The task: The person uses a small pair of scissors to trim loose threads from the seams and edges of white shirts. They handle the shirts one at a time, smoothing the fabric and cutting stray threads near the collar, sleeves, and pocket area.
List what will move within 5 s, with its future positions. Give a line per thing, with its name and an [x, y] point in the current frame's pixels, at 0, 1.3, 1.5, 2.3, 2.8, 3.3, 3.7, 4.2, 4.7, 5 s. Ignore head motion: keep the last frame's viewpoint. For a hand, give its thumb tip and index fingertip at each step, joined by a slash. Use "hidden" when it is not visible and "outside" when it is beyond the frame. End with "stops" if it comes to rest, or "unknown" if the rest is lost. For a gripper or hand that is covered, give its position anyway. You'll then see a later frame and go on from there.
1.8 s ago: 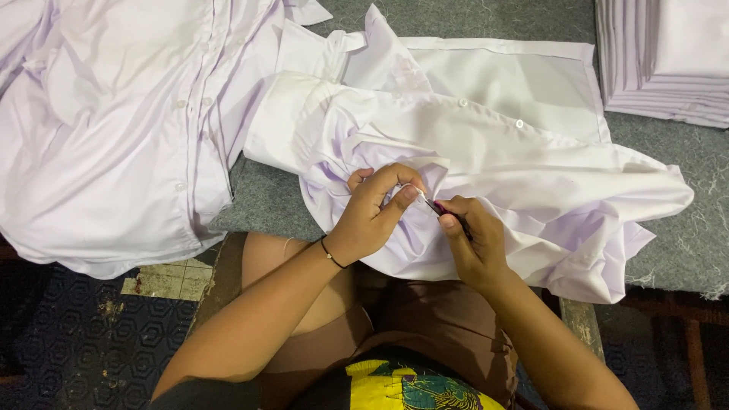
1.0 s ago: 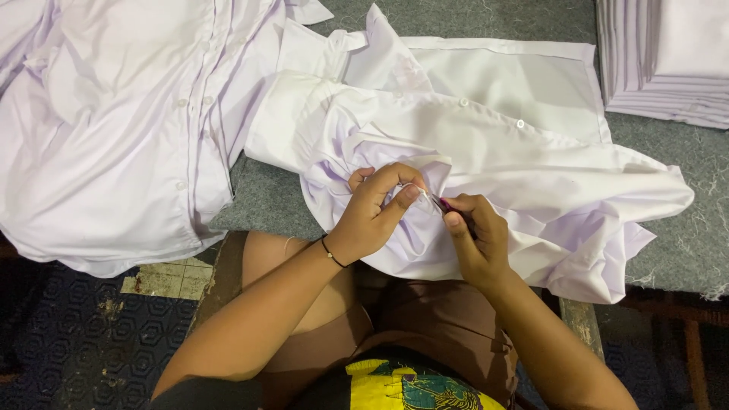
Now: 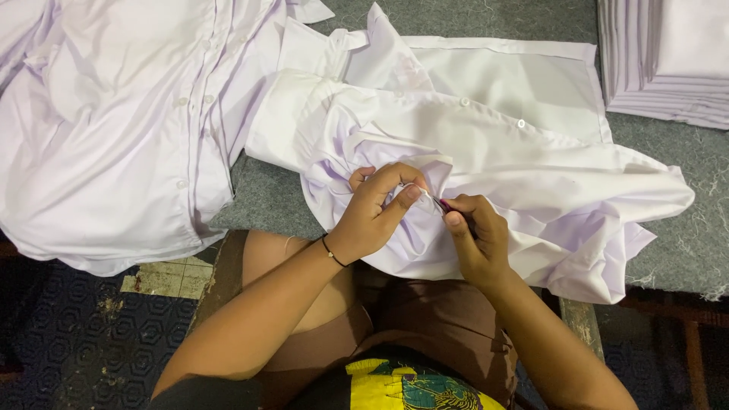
small pink and black thread scissors: [445, 206] [446, 207] [442, 209] [447, 208] [466, 216] [522, 193] [477, 208] [500, 197] [487, 206] [476, 204]
left hand: [421, 187]/[428, 187] [421, 188]/[428, 187] [422, 188]/[429, 187] [421, 188]/[428, 188] [429, 200]/[435, 195] [428, 199]/[428, 193] [432, 205]/[428, 191] [431, 215]/[423, 211] [426, 207]/[426, 192] [431, 209]/[419, 202]
right hand: [456, 210]/[444, 204] [453, 209]/[443, 206] [452, 212]/[441, 205] [457, 213]/[445, 208] [438, 217]/[444, 195] [495, 180]/[487, 200] [446, 201]/[451, 200] [471, 193]/[472, 202] [457, 207]/[462, 210] [452, 205]/[454, 208]

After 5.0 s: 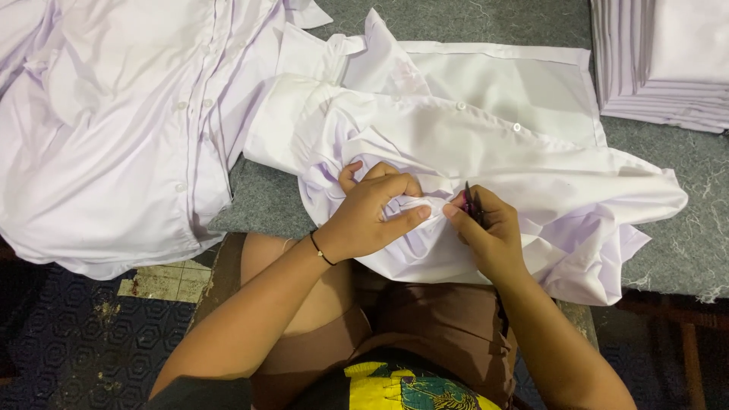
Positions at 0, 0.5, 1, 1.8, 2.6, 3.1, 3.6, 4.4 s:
white shirt with pocket badge: [468, 163] [466, 162] [466, 163] [468, 160] [458, 178] [450, 198] [444, 206] [454, 198]
small pink and black thread scissors: [473, 206] [469, 208] [451, 207] [476, 198] [521, 199] [518, 209] [523, 239] [542, 243]
left hand: [428, 211]/[416, 204] [416, 204]/[408, 209] [412, 211]/[407, 211] [418, 212]/[410, 206] [392, 335]/[402, 293] [297, 299]/[326, 312] [384, 339]/[397, 300] [370, 228]/[347, 229]
right hand: [448, 207]/[451, 211] [454, 211]/[463, 192] [448, 208]/[451, 195] [473, 201]/[467, 189] [487, 196]/[495, 196] [488, 222]/[509, 218] [494, 246]/[525, 251] [516, 256]/[524, 261]

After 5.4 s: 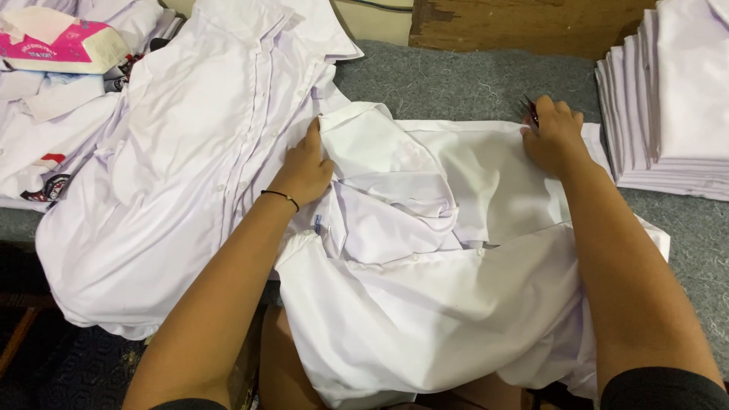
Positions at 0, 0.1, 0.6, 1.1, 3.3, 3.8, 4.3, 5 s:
white shirt with pocket badge: [456, 251] [457, 251] [472, 238] [481, 253] [474, 285] [475, 297] [467, 298] [459, 304]
small pink and black thread scissors: [532, 114] [538, 114] [708, 44] hidden hidden [662, 302] [626, 334] [418, 316]
left hand: [327, 162]/[319, 120] [326, 164]/[324, 128] [305, 143]/[300, 126] [310, 226]/[293, 198] [236, 207]/[228, 205] [332, 339]/[347, 291] [319, 342]/[323, 322] [318, 326]/[336, 309]
right hand: [524, 133]/[536, 122] [528, 130]/[543, 120] [697, 59]/[712, 51] outside unknown

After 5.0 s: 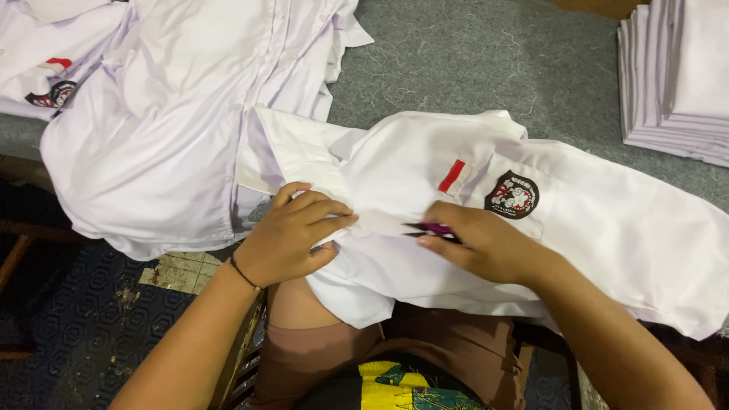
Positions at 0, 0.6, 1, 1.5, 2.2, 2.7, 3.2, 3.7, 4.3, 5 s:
white shirt with pocket badge: [473, 222] [469, 219] [468, 217] [468, 217] [468, 218] [468, 218] [468, 217] [462, 223] [491, 227] [490, 224]
small pink and black thread scissors: [434, 230] [395, 219] [395, 220] [395, 221] [398, 222] [399, 221] [397, 221] [440, 201] [553, 195] [558, 197]
left hand: [335, 237]/[354, 222] [345, 227]/[351, 220] [343, 223]/[350, 224] [345, 222]/[350, 227] [345, 223]/[351, 225] [344, 223]/[350, 225] [346, 224]/[352, 225] [348, 230]/[352, 226] [384, 242]/[377, 225] [504, 165]/[501, 164]
right hand: [424, 238]/[425, 227] [385, 227]/[379, 212] [385, 228]/[381, 216] [385, 228]/[382, 220] [387, 228]/[386, 221] [386, 229]/[388, 218] [386, 227]/[383, 220] [439, 207]/[432, 193] [552, 202]/[548, 194] [561, 208]/[557, 199]

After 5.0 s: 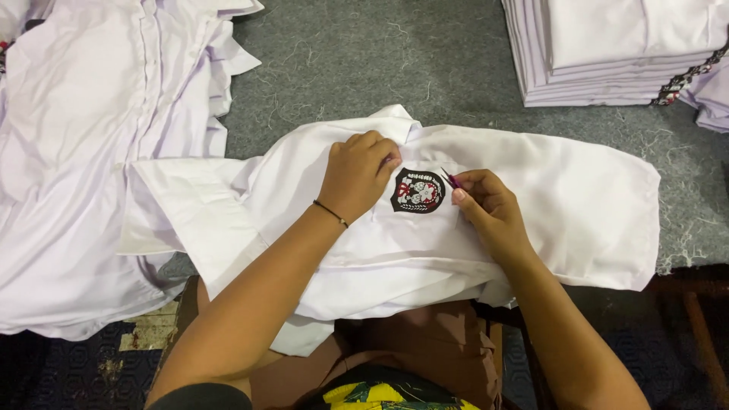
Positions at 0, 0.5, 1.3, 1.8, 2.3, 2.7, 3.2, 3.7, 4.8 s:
white shirt with pocket badge: [404, 222] [395, 222] [381, 224] [383, 226] [386, 226] [386, 226] [378, 226] [375, 225] [370, 225]
small pink and black thread scissors: [453, 182] [454, 188] [399, 170] [419, 147] [413, 169] [431, 165] [421, 158] [421, 154] [406, 182]
left hand: [395, 163]/[392, 161] [369, 144]/[374, 150] [363, 148]/[366, 154] [352, 146]/[355, 142] [383, 185]/[373, 168] [384, 183]/[365, 179] [381, 185]/[373, 180] [387, 179]/[378, 168] [379, 178]/[373, 172]
right hand: [457, 193]/[455, 183] [446, 194]/[447, 183] [392, 174]/[394, 162] [424, 153]/[422, 152] [417, 168]/[412, 174] [421, 169]/[423, 160] [408, 163]/[407, 148] [403, 158]/[405, 160] [406, 186]/[406, 191]

